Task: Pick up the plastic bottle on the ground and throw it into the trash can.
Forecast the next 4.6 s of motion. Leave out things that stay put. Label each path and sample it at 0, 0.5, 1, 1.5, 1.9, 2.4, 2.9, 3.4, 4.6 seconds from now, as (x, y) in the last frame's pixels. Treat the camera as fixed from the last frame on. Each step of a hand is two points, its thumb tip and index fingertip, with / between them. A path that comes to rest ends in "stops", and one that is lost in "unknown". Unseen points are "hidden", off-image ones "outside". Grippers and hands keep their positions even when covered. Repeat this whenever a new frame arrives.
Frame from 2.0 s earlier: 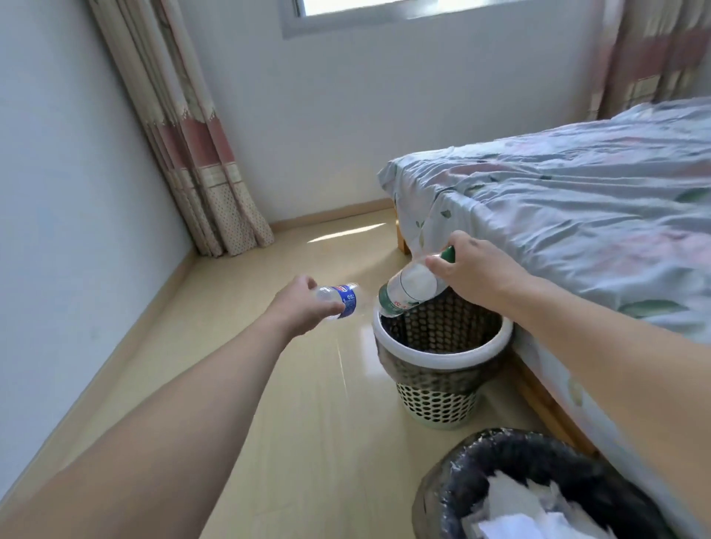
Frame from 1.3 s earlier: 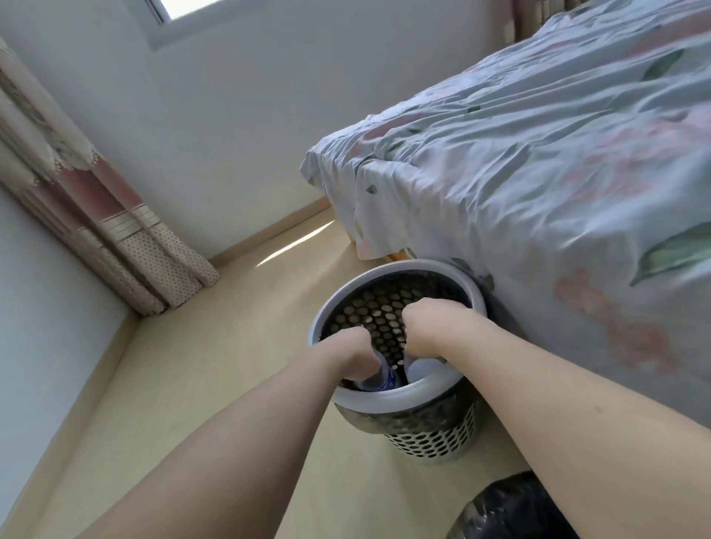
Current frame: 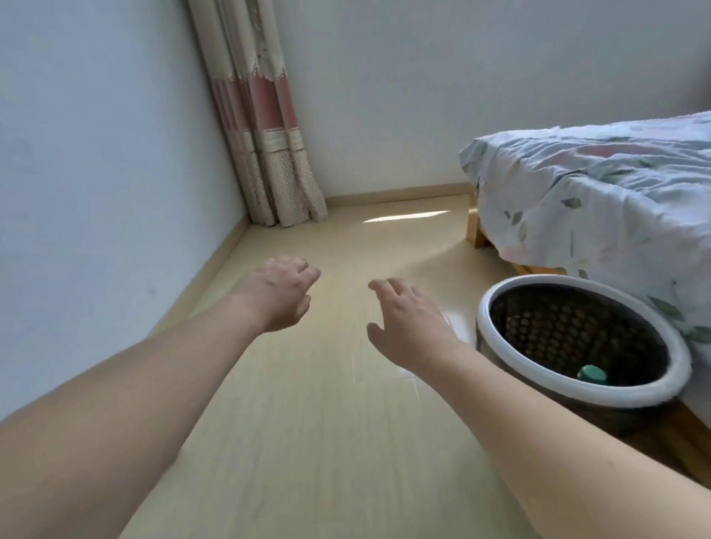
clear bottle with red label and red cap: hidden (109, 434) (105, 457) (98, 458) (160, 414) (392, 291) (570, 270) (553, 347) (634, 129)
lime green juice bottle with white cap: hidden (121, 482) (131, 489) (117, 444) (235, 374) (498, 274) (658, 279) (617, 348) outside
left hand: (312, 292)/(317, 271) (111, 435)/(106, 413) (111, 479)/(94, 442) (95, 482)/(87, 447) (160, 433)/(158, 408) (390, 293)/(366, 283) (548, 240)/(524, 237) (539, 338)/(534, 330) outside/(580, 9)
right hand: (370, 319)/(368, 278) (163, 432)/(157, 405) (130, 503)/(119, 491) (133, 461)/(136, 441) (235, 366)/(256, 328) (481, 252)/(505, 223) (620, 265)/(655, 235) (594, 343)/(600, 328) outside

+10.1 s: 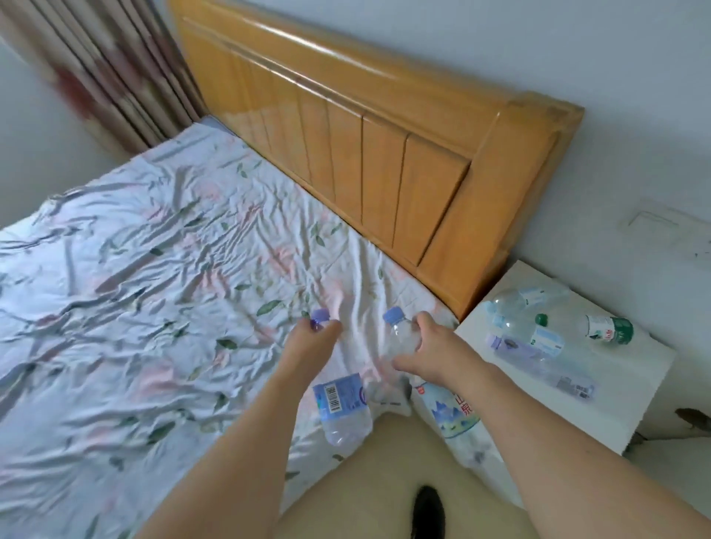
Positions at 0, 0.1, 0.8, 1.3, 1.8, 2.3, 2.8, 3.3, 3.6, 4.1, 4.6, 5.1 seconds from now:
clear bottle with purple cap and blue label: (338, 387) (260, 419) hidden hidden hidden hidden hidden hidden hidden outside outside outside
tall clear bottle with blue cap and mountain label: (434, 389) (376, 410) hidden hidden hidden hidden hidden hidden hidden outside outside outside
left hand: (332, 325)/(328, 332) (252, 352)/(246, 363) unknown
right hand: (391, 361)/(408, 327) (311, 367)/(336, 330) unknown

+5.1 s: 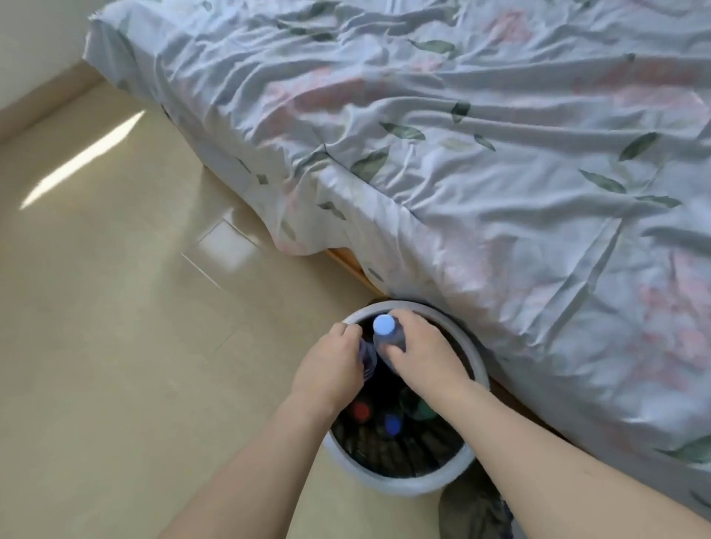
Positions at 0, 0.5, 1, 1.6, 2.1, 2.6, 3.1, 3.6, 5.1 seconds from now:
clear bottle with purple cap and blue label: (366, 358) (376, 386) (376, 386) hidden hidden hidden hidden hidden hidden
tall clear bottle with blue cap and mountain label: (389, 341) (399, 358) (399, 358) hidden hidden hidden hidden hidden hidden
right hand: (385, 344)/(385, 319) (392, 364)/(390, 321) unknown

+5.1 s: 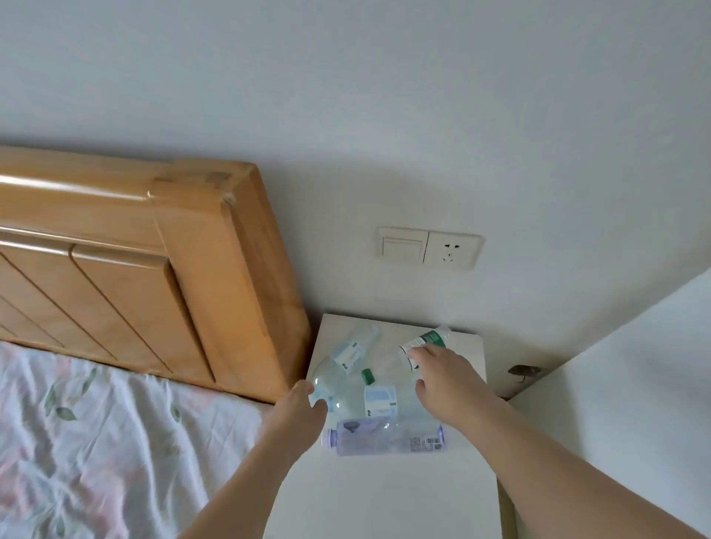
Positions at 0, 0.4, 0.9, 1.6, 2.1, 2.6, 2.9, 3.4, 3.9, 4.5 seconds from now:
pale blue clear bottle with light blue cap: (345, 359) (345, 359) (333, 349) (260, 445) hidden hidden hidden hidden hidden hidden
clear bottle with green cap and green-white label: (409, 352) (414, 346) (411, 348) (340, 410) hidden hidden hidden hidden hidden hidden
left hand: (315, 399)/(309, 394) (313, 382)/(313, 374) (317, 377)/(307, 375) (185, 460)/(169, 451) unknown
right hand: (422, 373)/(410, 350) (392, 366)/(375, 351) (373, 364)/(364, 355) (245, 360)/(263, 327) unknown

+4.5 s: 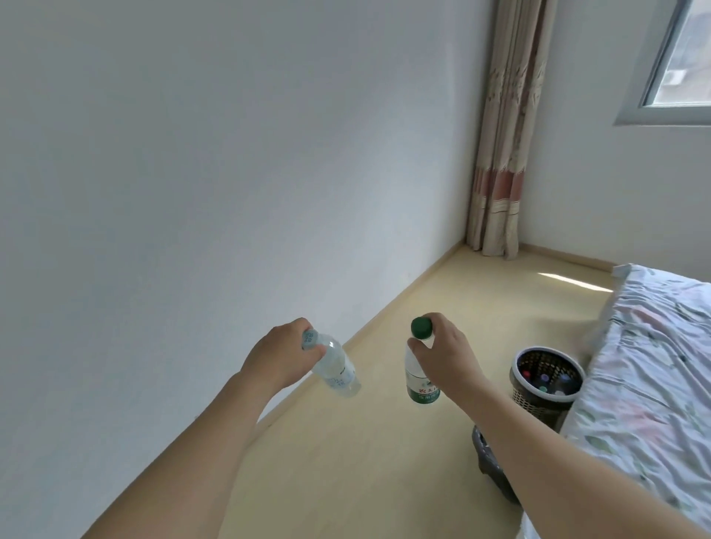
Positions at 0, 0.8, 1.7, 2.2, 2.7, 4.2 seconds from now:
pale blue clear bottle with light blue cap: (332, 363) (409, 255) (545, 250) (555, 331) (543, 361) (558, 275)
clear bottle with green cap and green-white label: (421, 367) (465, 282) (567, 274) (560, 346) (544, 363) (568, 279)
left hand: (318, 345)/(311, 346) (403, 240)/(400, 240) (544, 241)/(542, 242) (558, 325)/(557, 324) (528, 353)/(537, 350) (588, 272)/(592, 274)
right hand: (413, 336)/(417, 325) (463, 258)/(471, 254) (573, 267)/(581, 266) (563, 336)/(569, 337) (551, 349)/(555, 353) (606, 279)/(628, 282)

